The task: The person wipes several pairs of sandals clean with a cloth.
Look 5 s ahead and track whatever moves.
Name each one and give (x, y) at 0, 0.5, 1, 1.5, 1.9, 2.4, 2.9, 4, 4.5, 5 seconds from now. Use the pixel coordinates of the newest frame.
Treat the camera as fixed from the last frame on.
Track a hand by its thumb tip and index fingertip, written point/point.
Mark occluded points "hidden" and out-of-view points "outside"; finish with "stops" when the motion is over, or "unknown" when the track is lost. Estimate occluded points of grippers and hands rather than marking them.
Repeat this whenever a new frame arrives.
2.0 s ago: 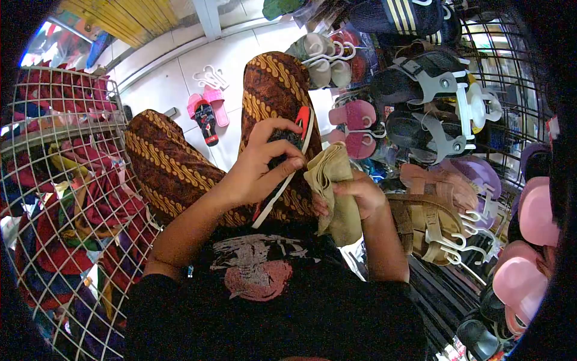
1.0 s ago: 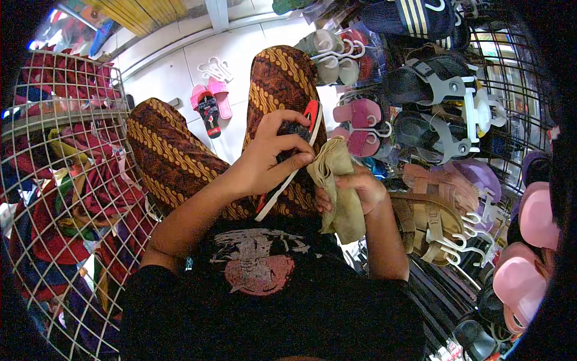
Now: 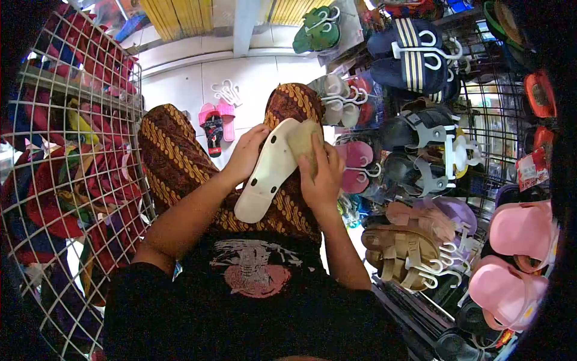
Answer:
black and red flip-flop with white sole: (269, 171) (267, 171) (272, 169) (270, 170) (269, 170) (270, 172) (281, 181) (285, 187) (293, 187) (295, 187)
folded beige cloth: (305, 146) (282, 163) (298, 132) (299, 141) (300, 139) (280, 174) (314, 156) (304, 195) (334, 158) (323, 165)
left hand: (268, 135)/(274, 137) (267, 135)/(269, 129) (269, 130)/(279, 134) (267, 129)/(276, 137) (267, 128)/(277, 136) (264, 126)/(274, 136) (279, 147)/(274, 151) (294, 154)/(298, 146) (296, 196)/(304, 157) (297, 196)/(303, 166)
right hand: (298, 160)/(311, 137) (278, 178)/(289, 149) (289, 148)/(306, 124) (288, 163)/(302, 135) (288, 156)/(306, 130) (277, 189)/(287, 160) (316, 163)/(330, 147) (302, 215)/(313, 190) (331, 174)/(345, 152) (324, 177)/(335, 154)

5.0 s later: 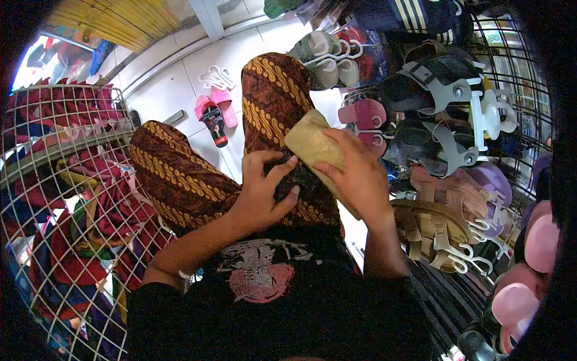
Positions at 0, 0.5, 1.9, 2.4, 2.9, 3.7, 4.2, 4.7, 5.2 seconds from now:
black and red flip-flop with white sole: (288, 182) (293, 181) (281, 191) (281, 192) (280, 189) (233, 121) (246, 112) (246, 122) (262, 124)
folded beige cloth: (317, 149) (301, 121) (265, 75) (269, 75) (270, 75) (313, 114) (307, 115) (278, 117) (283, 164)
left hand: (294, 190)/(292, 156) (299, 197)/(299, 159) (277, 199)/(275, 181) (276, 229)/(274, 198) (260, 231)/(272, 189) (214, 146)/(213, 118) (236, 153)/(233, 128) (239, 163)/(234, 128) (257, 177)/(254, 155)
right hand: (321, 164)/(329, 132) (302, 137)/(316, 107) (255, 71)/(274, 47) (265, 68)/(281, 46) (267, 67)/(283, 47) (303, 110)/(322, 88) (298, 121)/(326, 87) (272, 152)/(278, 111) (290, 197)/(287, 158)

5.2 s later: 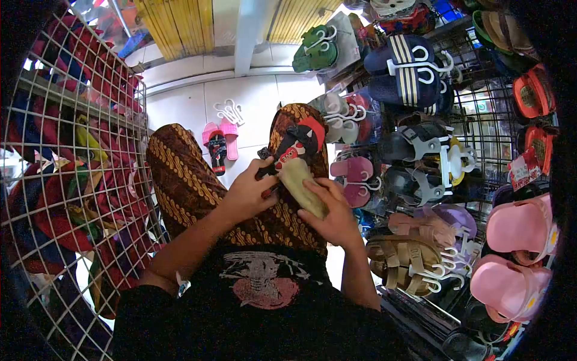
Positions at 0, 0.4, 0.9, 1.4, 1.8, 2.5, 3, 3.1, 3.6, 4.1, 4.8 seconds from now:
black and red flip-flop with white sole: (288, 154) (298, 175) (298, 172) (296, 170) (298, 172) (304, 180) (308, 178) (307, 180) (306, 178) (305, 178) (280, 197)
folded beige cloth: (302, 186) (307, 176) (307, 167) (306, 169) (310, 173) (318, 177) (302, 171) (309, 165) (312, 158) (310, 160) (345, 212)
left hand: (271, 197)/(276, 177) (281, 208)/(293, 195) (279, 207)/(297, 192) (276, 204)/(291, 189) (277, 202)/(293, 188) (293, 212)/(310, 199) (294, 212)/(311, 199) (294, 213)/(311, 200) (293, 215)/(310, 199) (291, 214)/(312, 199) (252, 225)/(275, 217)
right hand: (302, 213)/(306, 183) (303, 205)/(310, 178) (305, 189)/(312, 170) (305, 189)/(310, 171) (310, 192)/(318, 171) (329, 200)/(338, 184) (325, 197)/(325, 182) (329, 192)/(330, 179) (323, 188)/(328, 173) (326, 185)/(330, 175) (348, 219)/(354, 198)

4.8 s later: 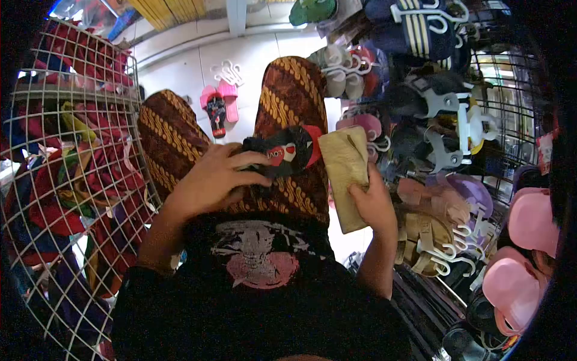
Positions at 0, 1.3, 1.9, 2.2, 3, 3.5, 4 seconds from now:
black and red flip-flop with white sole: (269, 157) (280, 155) (267, 152) (260, 157) (167, 67) (188, 47) (178, 54)
folded beige cloth: (346, 175) (327, 162) (316, 152) (307, 129) (207, 102) (217, 84) (216, 89)
left hand: (239, 190)/(263, 181) (295, 175)/(303, 139) (285, 159)/(282, 118) (239, 149)/(245, 148) (157, 80)/(174, 69) (177, 57)/(200, 51) (168, 63)/(189, 59)
right hand: (349, 183)/(357, 159) (325, 142)/(325, 123) (314, 123)/(315, 106) (303, 97)/(308, 78) (186, 103)/(190, 67) (200, 79)/(207, 58) (194, 85)/(199, 65)

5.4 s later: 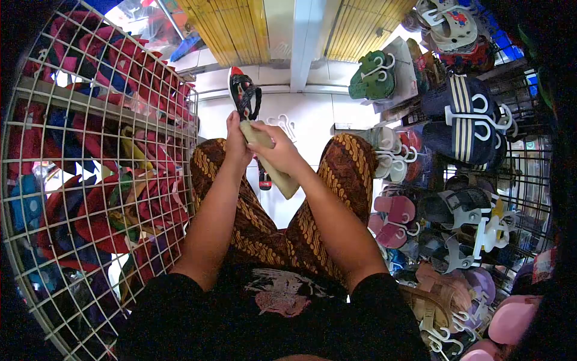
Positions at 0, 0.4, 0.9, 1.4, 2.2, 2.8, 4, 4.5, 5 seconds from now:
black and red flip-flop with white sole: (244, 104) (245, 115) (250, 112) (247, 116) (267, 115) (283, 118) (276, 115) (261, 113) (257, 111)
folded beige cloth: (269, 158) (276, 169) (275, 167) (282, 167) (307, 121) (298, 116) (288, 117) (279, 122) (287, 123)
left hand: (235, 114)/(242, 111) (234, 123)/(240, 119) (242, 122)/(248, 120) (238, 121)/(246, 118) (250, 121)/(273, 118) (278, 135)/(274, 122) (260, 123)/(272, 121) (243, 120)/(266, 118) (242, 120)/(266, 119)
right hand: (252, 146)/(258, 125) (254, 155)/(259, 136) (256, 154)/(259, 133) (260, 157)/(262, 139) (309, 119)/(320, 107) (298, 125)/(309, 106) (299, 123)/(304, 111) (284, 142)/(287, 113) (291, 136)/(292, 110)

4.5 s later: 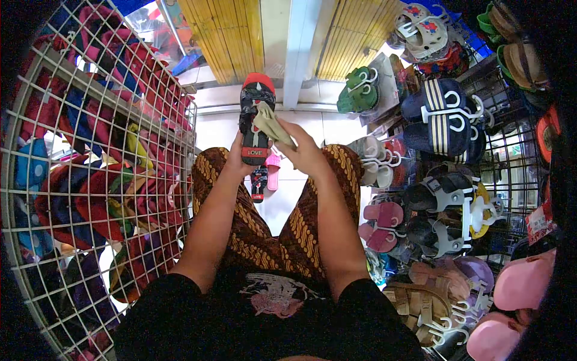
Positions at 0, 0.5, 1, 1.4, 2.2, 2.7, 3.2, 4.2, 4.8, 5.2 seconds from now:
black and red flip-flop with white sole: (256, 120) (253, 118) (255, 123) (287, 167) (304, 259) (306, 258) (308, 260) (310, 258) (309, 259) (305, 256)
folded beige cloth: (272, 125) (279, 127) (291, 137) (344, 209) (353, 268) (350, 264) (350, 258) (349, 267) (346, 262) (342, 238)
left hand: (240, 126)/(261, 125) (239, 126)/(261, 126) (236, 128)/(266, 126) (274, 161)/(298, 173) (321, 255)/(315, 261) (317, 247)/(318, 252) (324, 250)/(315, 255) (323, 248)/(312, 253) (321, 251)/(316, 253) (318, 241)/(316, 244)
right hand: (277, 144)/(279, 118) (283, 138)/(284, 116) (291, 141)/(293, 121) (341, 217)/(344, 197) (350, 272)/(374, 249) (343, 266)/(362, 250) (343, 251)/(367, 240) (344, 264)/(359, 247) (343, 253)/(357, 237) (339, 225)/(358, 208)

